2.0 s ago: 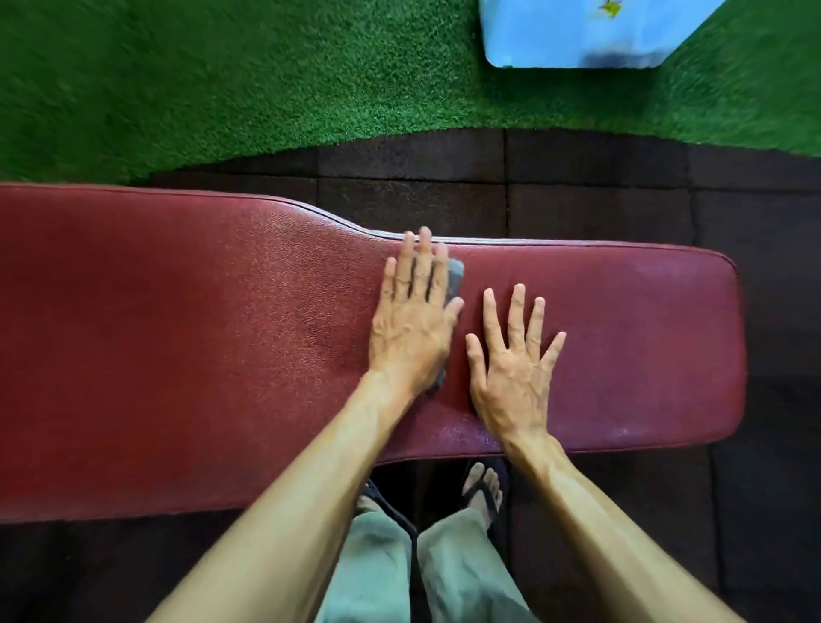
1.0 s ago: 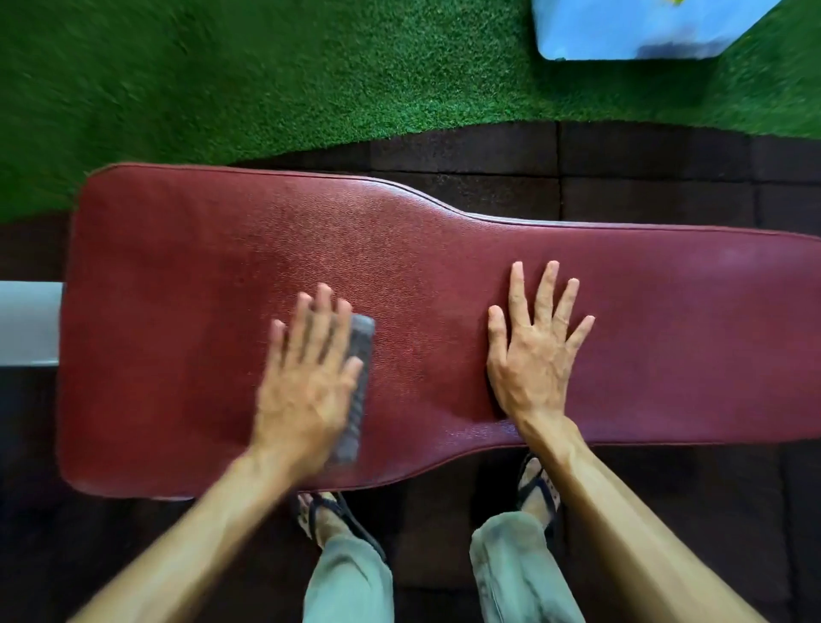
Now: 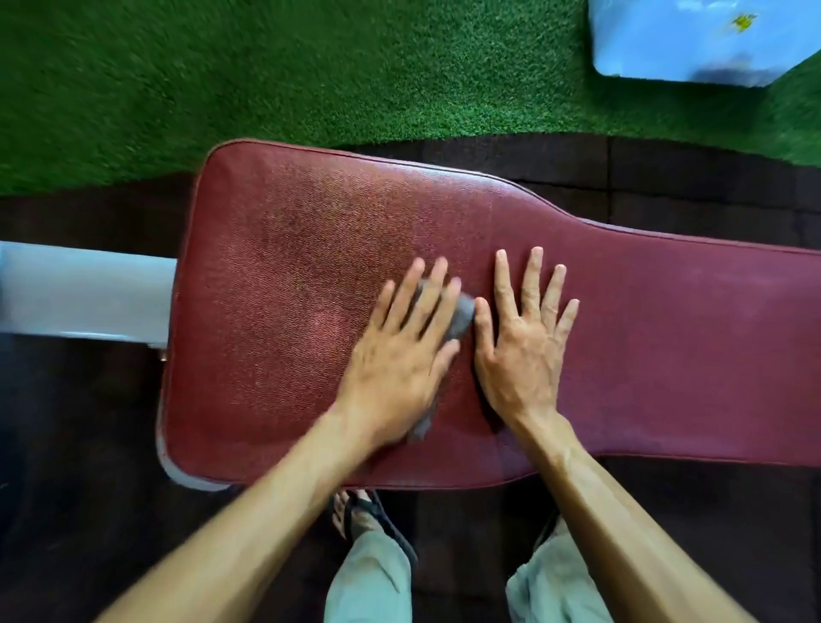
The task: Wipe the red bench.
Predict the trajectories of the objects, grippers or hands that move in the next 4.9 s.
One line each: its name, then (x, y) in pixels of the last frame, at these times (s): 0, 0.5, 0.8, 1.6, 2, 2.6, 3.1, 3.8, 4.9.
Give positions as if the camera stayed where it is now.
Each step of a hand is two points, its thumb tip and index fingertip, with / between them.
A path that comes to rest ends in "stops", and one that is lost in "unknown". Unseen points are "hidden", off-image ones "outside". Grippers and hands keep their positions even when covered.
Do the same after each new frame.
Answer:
folded gray cleaning cloth: (426, 357) (329, 247) (285, 334) (503, 306) (488, 281) (527, 303) (618, 389) (673, 330) outside
left hand: (446, 342)/(444, 285) (357, 239)/(334, 181) (301, 304)/(291, 246) (527, 286)/(514, 232) (512, 252)/(483, 203) (554, 275)/(527, 224) (637, 369)/(622, 313) (702, 307)/(674, 258) (734, 323)/(716, 274)
right hand: (486, 304)/(509, 258) (481, 304)/(507, 257) (486, 321)/(508, 271) (568, 362)/(594, 309) (658, 371)/(678, 316) (696, 361)/(717, 311) (720, 367)/(739, 315) (818, 384)/outside outside

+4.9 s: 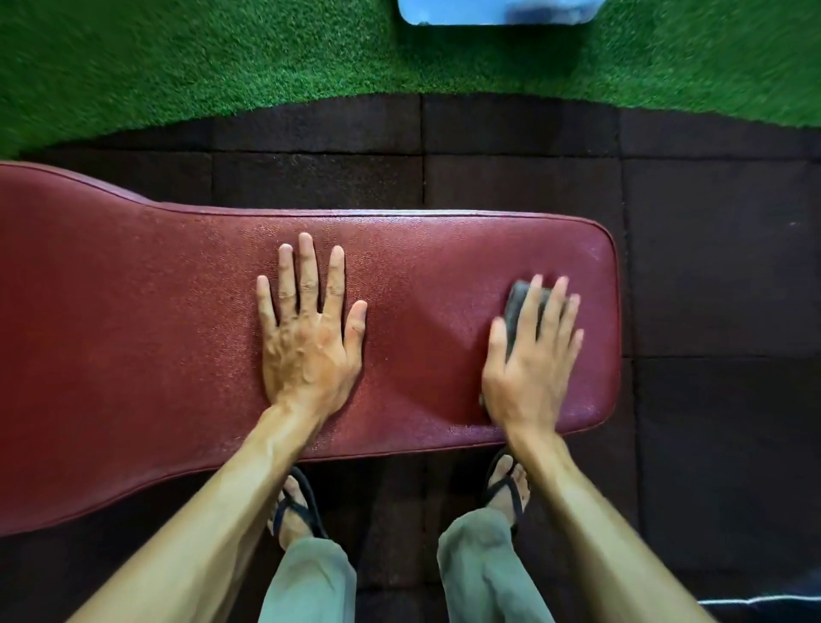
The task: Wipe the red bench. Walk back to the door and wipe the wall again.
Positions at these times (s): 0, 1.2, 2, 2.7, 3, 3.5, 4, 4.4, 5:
folded gray cleaning cloth: (521, 342) (543, 283) outside outside outside outside outside outside outside
left hand: (354, 303)/(326, 250) (355, 305)/(328, 251) outside/(578, 588) unknown
right hand: (496, 309)/(541, 273) (504, 265)/(550, 223) outside/(751, 622) outside outside outside outside outside outside

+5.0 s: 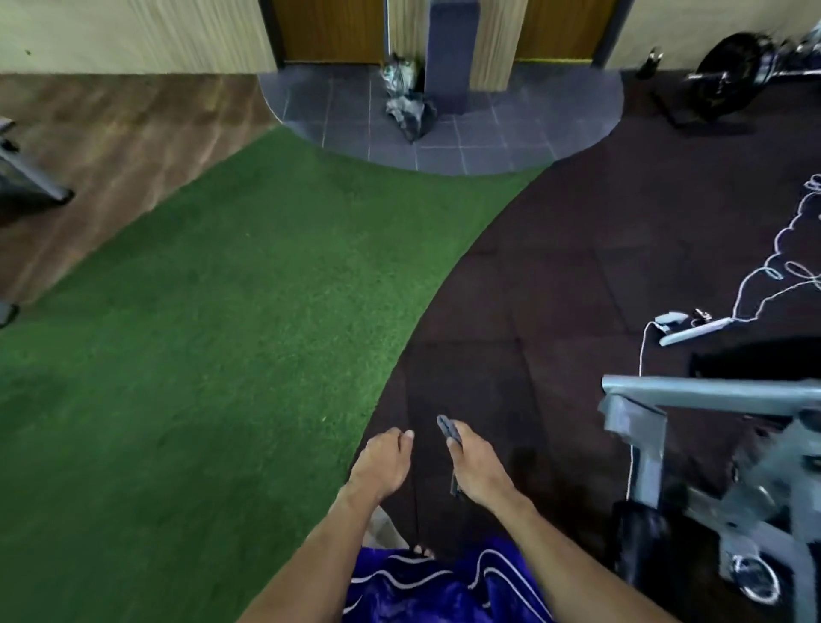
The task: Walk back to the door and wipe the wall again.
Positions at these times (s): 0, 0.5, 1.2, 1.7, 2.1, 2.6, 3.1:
folded gray cleaning cloth: (453, 447) (431, 224) (438, 91) (425, 29) outside outside outside
left hand: (409, 422)/(402, 444) (401, 213)/(394, 232) (416, 81)/(411, 97) (402, 18)/(398, 33) outside outside outside
right hand: (449, 427)/(444, 414) (431, 215)/(427, 217) (435, 79)/(433, 85) (423, 21)/(423, 29) outside outside outside

